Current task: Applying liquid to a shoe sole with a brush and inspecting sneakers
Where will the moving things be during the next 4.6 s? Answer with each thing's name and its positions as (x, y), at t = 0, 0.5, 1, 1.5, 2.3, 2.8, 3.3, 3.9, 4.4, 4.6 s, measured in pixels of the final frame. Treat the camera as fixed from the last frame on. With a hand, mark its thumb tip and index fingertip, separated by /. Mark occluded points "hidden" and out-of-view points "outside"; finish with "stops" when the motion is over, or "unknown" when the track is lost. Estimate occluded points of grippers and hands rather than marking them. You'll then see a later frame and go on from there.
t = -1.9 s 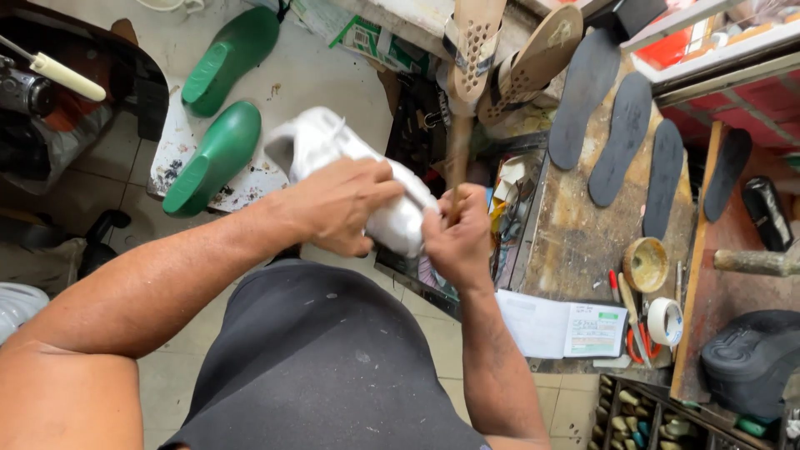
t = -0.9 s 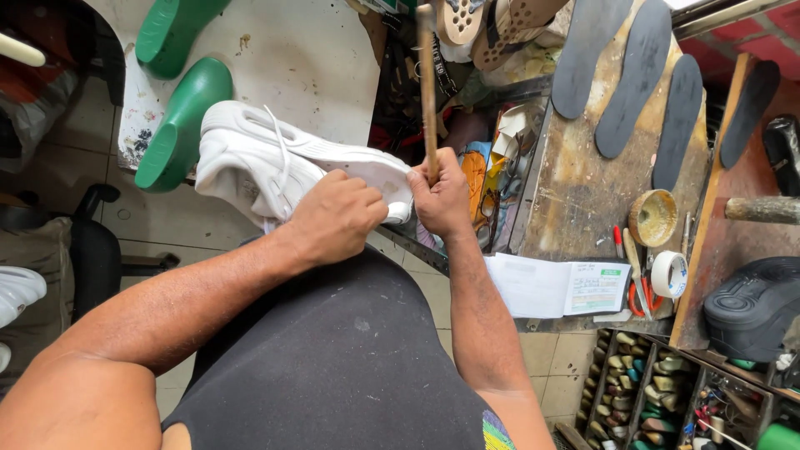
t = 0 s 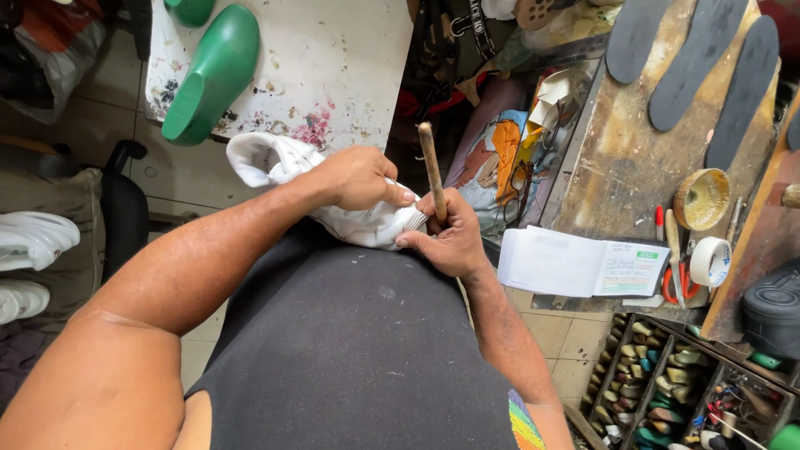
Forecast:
white sneaker with loose sole: (328, 194) (329, 205) (403, 176) (364, 181) (329, 175) (333, 172) (336, 177) (347, 166) (341, 159) (346, 154)
long wooden-handled brush: (432, 177) (417, 201) (567, 54) (471, 55) (392, 62) (395, 69) (413, 64) (402, 48) (375, 29) (380, 20)
left hand: (411, 198)/(388, 201) (404, 198)/(385, 197) (462, 114)/(438, 89) (368, 150)/(373, 106) (299, 165)/(346, 124) (303, 160)/(351, 137) (282, 176)/(328, 153) (309, 150)/(327, 152) (313, 136)/(333, 141) (315, 137)/(331, 140)
right hand: (401, 237)/(427, 213) (392, 245)/(424, 215) (460, 179)/(490, 105) (429, 160)/(432, 106) (374, 162)/(395, 119) (385, 152)/(397, 119) (397, 148)/(404, 130) (391, 136)/(405, 121) (378, 127)/(397, 107) (382, 124)/(405, 109)

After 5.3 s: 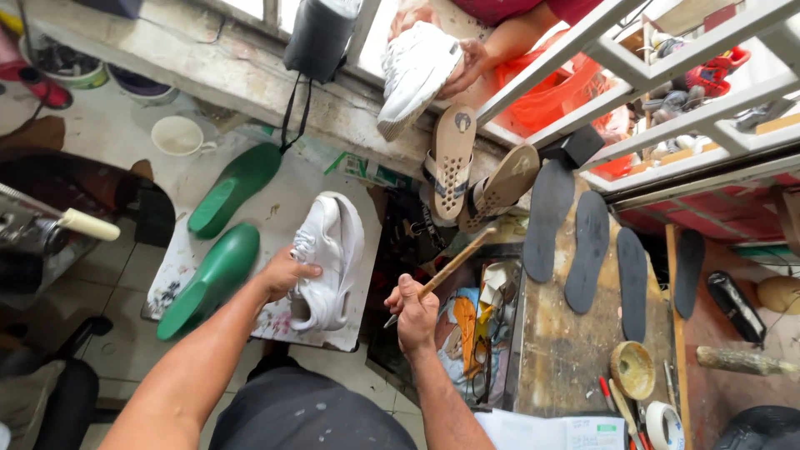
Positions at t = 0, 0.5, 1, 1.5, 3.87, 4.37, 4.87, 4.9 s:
white sneaker with loose sole: (328, 260) (332, 246) (346, 236) (345, 233) (396, 242) (478, 434) outside outside
white sneaker with loose sole: (415, 72) (415, 72) (430, 112) (416, 235) (240, 206) (393, 351) (384, 364) (370, 366)
long wooden-handled brush: (441, 275) (467, 133) (465, 157) (477, 251) (287, 280) stops
left hand: (326, 272)/(320, 250) (331, 254)/(309, 216) (357, 240)/(340, 212) (421, 286)/(380, 224) (233, 252)/(196, 231) (368, 391)/(341, 351) (387, 405)/(332, 355) (376, 405)/(319, 358)
right hand: (403, 273)/(391, 299) (435, 118)/(431, 129) (432, 163)/(429, 150) (411, 321)/(431, 263) (371, 307)/(384, 300) unknown

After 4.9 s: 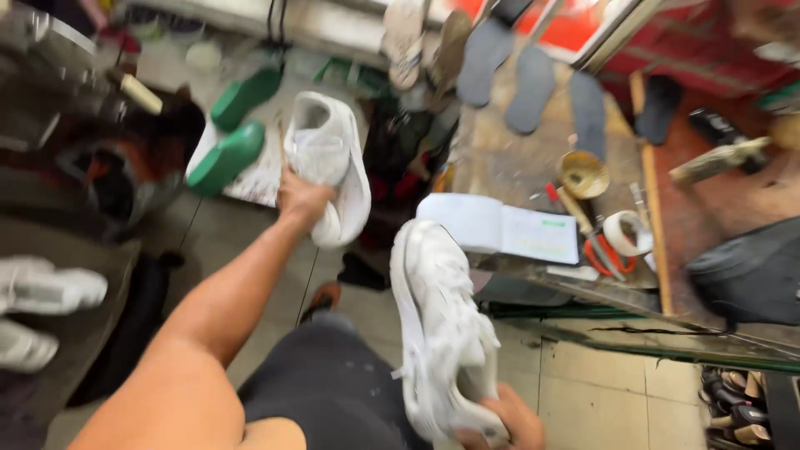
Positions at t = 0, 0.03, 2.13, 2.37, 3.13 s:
white sneaker with loose sole: (444, 328) (430, 321) hidden hidden outside
white sneaker with loose sole: (325, 165) (315, 168) (573, 269) (739, 400) outside
left hand: (329, 196)/(285, 161) (320, 197)/(276, 164) (530, 286)/(558, 241) (662, 398)/(673, 355) outside
right hand: (453, 426)/(468, 415) (440, 411)/(456, 401) unknown

